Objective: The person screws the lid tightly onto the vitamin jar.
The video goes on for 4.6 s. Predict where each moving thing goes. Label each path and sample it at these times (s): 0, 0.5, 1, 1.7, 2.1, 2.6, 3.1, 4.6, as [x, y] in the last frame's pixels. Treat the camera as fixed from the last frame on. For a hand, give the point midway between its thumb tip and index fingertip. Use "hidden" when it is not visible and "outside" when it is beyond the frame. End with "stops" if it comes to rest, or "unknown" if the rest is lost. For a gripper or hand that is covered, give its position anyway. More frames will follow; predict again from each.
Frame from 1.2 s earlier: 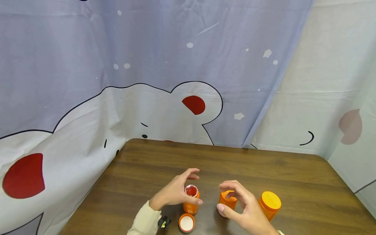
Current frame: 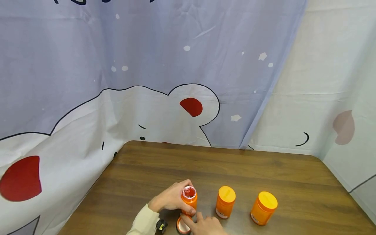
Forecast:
gray jar lid with white lining: [184, 226] [184, 228] [186, 227] [190, 226] [196, 195] [193, 194] stops

